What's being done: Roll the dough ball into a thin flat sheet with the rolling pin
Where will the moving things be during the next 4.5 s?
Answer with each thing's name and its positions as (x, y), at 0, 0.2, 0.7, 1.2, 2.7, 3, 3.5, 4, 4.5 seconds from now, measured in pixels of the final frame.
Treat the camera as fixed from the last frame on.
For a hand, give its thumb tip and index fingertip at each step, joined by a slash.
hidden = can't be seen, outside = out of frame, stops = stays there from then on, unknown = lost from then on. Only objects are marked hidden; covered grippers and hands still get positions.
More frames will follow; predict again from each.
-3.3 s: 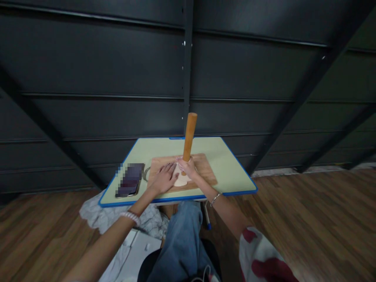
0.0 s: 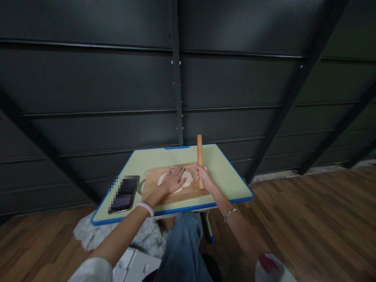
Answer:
wooden rolling pin: (200, 161) (200, 162) (198, 163) hidden (197, 161) (197, 161) (196, 162) (174, 176) (180, 181)
left hand: (185, 178)/(184, 169) (185, 185)/(184, 173) (131, 207)/(130, 205) (128, 208)/(114, 200) (119, 201)/(119, 194) (118, 200)/(120, 194) (108, 197)/(109, 193) (154, 187)/(158, 178) (170, 179)/(167, 170)

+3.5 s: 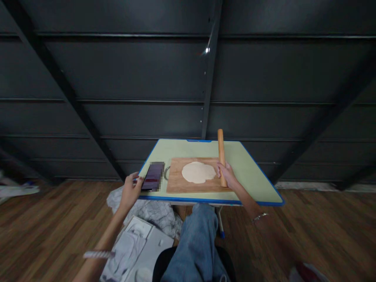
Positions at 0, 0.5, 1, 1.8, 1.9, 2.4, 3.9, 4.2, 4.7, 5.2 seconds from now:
wooden rolling pin: (222, 157) (200, 169) (204, 174) (204, 162) (204, 162) (205, 172) (207, 162) (206, 163) (205, 170) (202, 173)
left hand: (142, 177)/(142, 174) (182, 175)/(185, 168) (195, 171)/(191, 161) (197, 151)/(196, 152) (197, 152)/(195, 152) (196, 165)/(196, 160) (213, 153)/(211, 152) (212, 157)/(210, 155) (209, 171)/(205, 161) (197, 191)/(197, 177)
right hand: (217, 162)/(219, 166) (213, 176)/(211, 166) (206, 174)/(204, 166) (203, 149)/(203, 151) (204, 150)/(205, 153) (208, 170)/(209, 163) (215, 157)/(216, 157) (215, 161)/(215, 159) (211, 172)/(206, 166) (197, 171)/(191, 166)

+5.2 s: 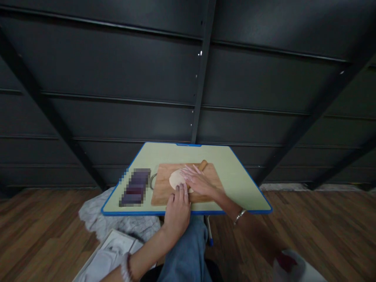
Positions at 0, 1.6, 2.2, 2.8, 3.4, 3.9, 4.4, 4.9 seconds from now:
wooden rolling pin: (192, 181) (184, 182) (186, 172) (185, 168) (185, 174) (186, 183) (185, 177) (186, 169)
left hand: (186, 201)/(186, 186) (176, 187)/(175, 177) (181, 162)/(178, 164) (179, 155)/(177, 159) (178, 168)/(175, 164) (183, 190)/(181, 176) (183, 177)/(182, 170) (182, 162)/(182, 160)
right hand: (186, 179)/(180, 173) (184, 180)/(181, 176) (184, 165)/(183, 166) (182, 160)/(182, 162) (182, 171)/(179, 167) (188, 193)/(179, 183) (186, 178)/(185, 167) (186, 163)/(183, 163)

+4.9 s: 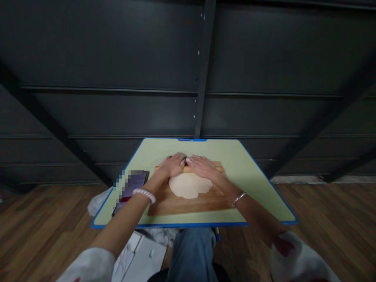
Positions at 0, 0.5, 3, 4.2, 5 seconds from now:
wooden rolling pin: (189, 169) (189, 169) (190, 172) (191, 172) (195, 182)
left hand: (185, 161)/(185, 157) (184, 162)/(183, 160) (195, 165)/(188, 164) (194, 167)/(193, 163) (195, 175)/(196, 167)
right hand: (189, 163)/(186, 162) (188, 159)/(190, 162) (179, 260)/(177, 260) (201, 173)/(201, 169) (213, 212)/(204, 191)

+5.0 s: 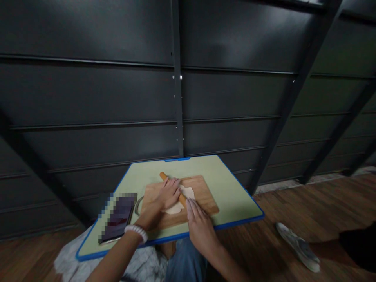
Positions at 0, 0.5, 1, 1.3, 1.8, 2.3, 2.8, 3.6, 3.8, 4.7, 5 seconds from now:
wooden rolling pin: (179, 196) (184, 193) (190, 189) (192, 189) (198, 187) (195, 187) (186, 191) (174, 197) (173, 195) (175, 200) (178, 205)
left hand: (179, 189)/(181, 182) (186, 182)/(188, 178) (199, 178)/(197, 175) (201, 179)/(199, 177) (205, 178)/(206, 176) (202, 179)/(205, 175) (185, 184)/(190, 180) (165, 206)/(175, 192) (172, 200)/(172, 189) (174, 205)/(175, 192) (172, 218)/(182, 199)
right hand: (196, 219)/(187, 202) (196, 212)/(190, 200) (205, 208)/(199, 196) (204, 205)/(201, 195) (207, 205)/(206, 194) (203, 209)/(199, 196) (193, 212)/(185, 201) (188, 183)/(188, 186) (174, 183)/(175, 181) (178, 192)/(174, 186) (187, 199)/(180, 194)

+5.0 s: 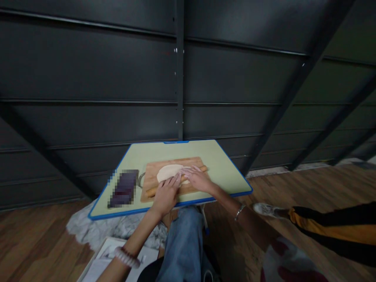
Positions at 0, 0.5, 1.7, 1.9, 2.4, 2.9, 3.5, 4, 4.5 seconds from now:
wooden rolling pin: (177, 181) (180, 182) (173, 180) (174, 179) (165, 172) (166, 174) (170, 176) (167, 167) (168, 167)
left hand: (172, 191)/(181, 175) (178, 183)/(178, 181) (163, 190)/(163, 185) (162, 192)/(162, 184) (151, 187)/(152, 181) (150, 190)/(159, 177) (170, 173)/(169, 169) (169, 157)/(167, 160) (170, 160)/(170, 158)
right hand: (186, 176)/(179, 172) (187, 180)/(184, 176) (177, 181)/(172, 178) (167, 185)/(162, 178) (152, 169)/(149, 167) (158, 167)/(159, 165) (174, 174)/(171, 169) (169, 160)/(170, 159) (172, 160)/(171, 158)

